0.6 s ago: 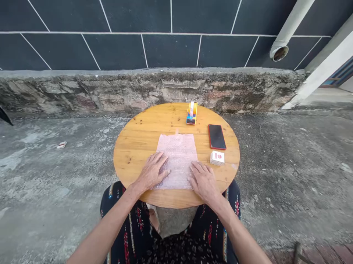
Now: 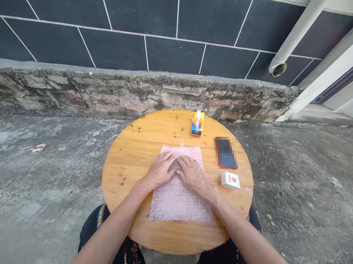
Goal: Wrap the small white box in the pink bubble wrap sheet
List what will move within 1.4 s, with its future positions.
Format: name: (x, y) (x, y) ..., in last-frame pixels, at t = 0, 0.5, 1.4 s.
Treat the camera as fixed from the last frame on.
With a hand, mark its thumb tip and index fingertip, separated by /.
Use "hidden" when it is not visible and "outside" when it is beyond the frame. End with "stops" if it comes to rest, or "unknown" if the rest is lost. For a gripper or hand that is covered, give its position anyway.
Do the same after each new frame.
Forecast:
right hand: (178, 171)/(178, 160) (183, 167)/(182, 157) (196, 191)/(194, 181)

